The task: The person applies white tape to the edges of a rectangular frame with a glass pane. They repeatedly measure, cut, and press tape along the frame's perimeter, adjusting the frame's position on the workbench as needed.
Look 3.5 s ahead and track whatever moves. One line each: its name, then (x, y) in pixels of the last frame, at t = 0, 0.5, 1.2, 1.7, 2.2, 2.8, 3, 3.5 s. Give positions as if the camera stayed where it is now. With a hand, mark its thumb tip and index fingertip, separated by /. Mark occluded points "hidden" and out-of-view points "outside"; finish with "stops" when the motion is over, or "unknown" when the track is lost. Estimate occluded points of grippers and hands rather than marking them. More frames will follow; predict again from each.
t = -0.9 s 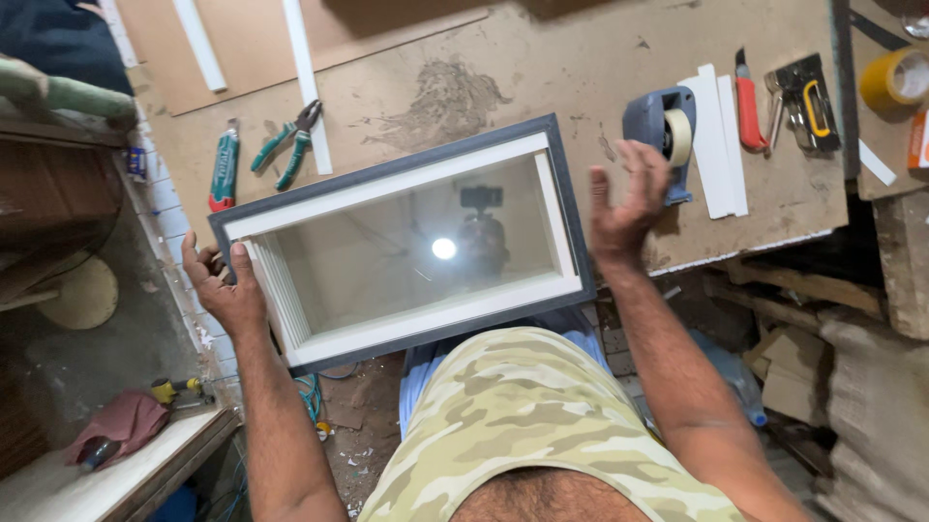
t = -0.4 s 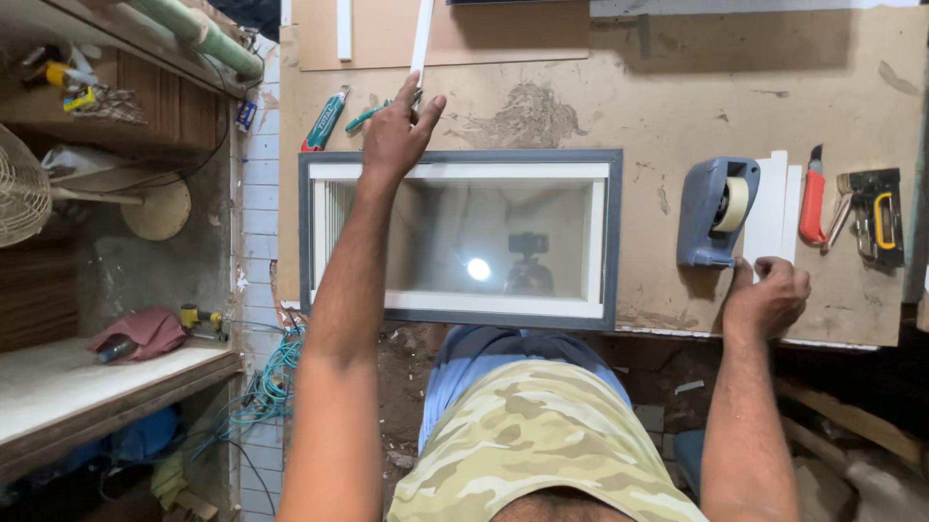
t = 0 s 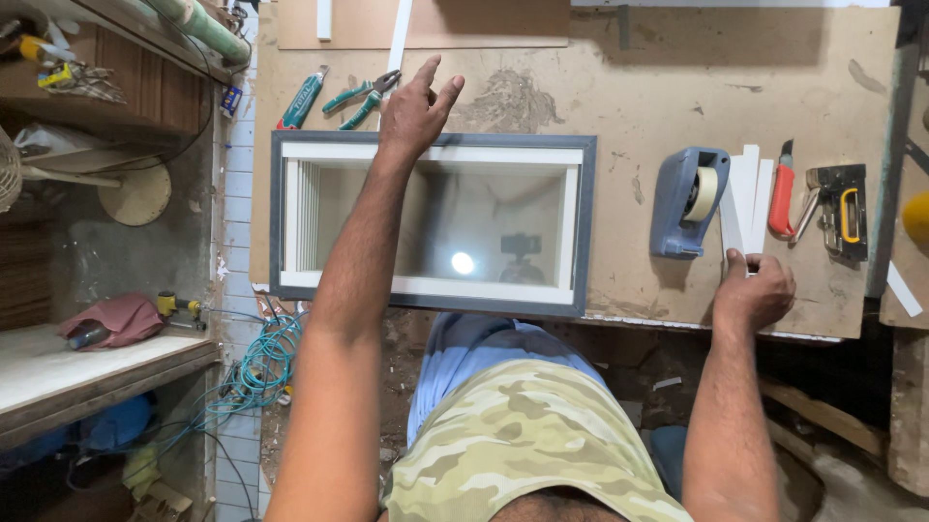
short white strip: (733, 210) (789, 216) (571, 235) (575, 231) (576, 228) (580, 232) (579, 230) (570, 227)
left hand: (460, 82)/(433, 57) (488, 134)/(472, 98) (552, 264)/(557, 232) (552, 267)/(560, 236) (551, 266)/(560, 238) (554, 265)/(564, 234) (553, 265)/(564, 235) (547, 289)/(559, 234)
right hand: (731, 259)/(745, 267) (739, 266)/(740, 266) (560, 291)/(580, 271) (680, 249)/(707, 248) (692, 241)/(684, 252) (680, 262)/(674, 271) (679, 260)/(678, 266) (636, 288)/(632, 294)

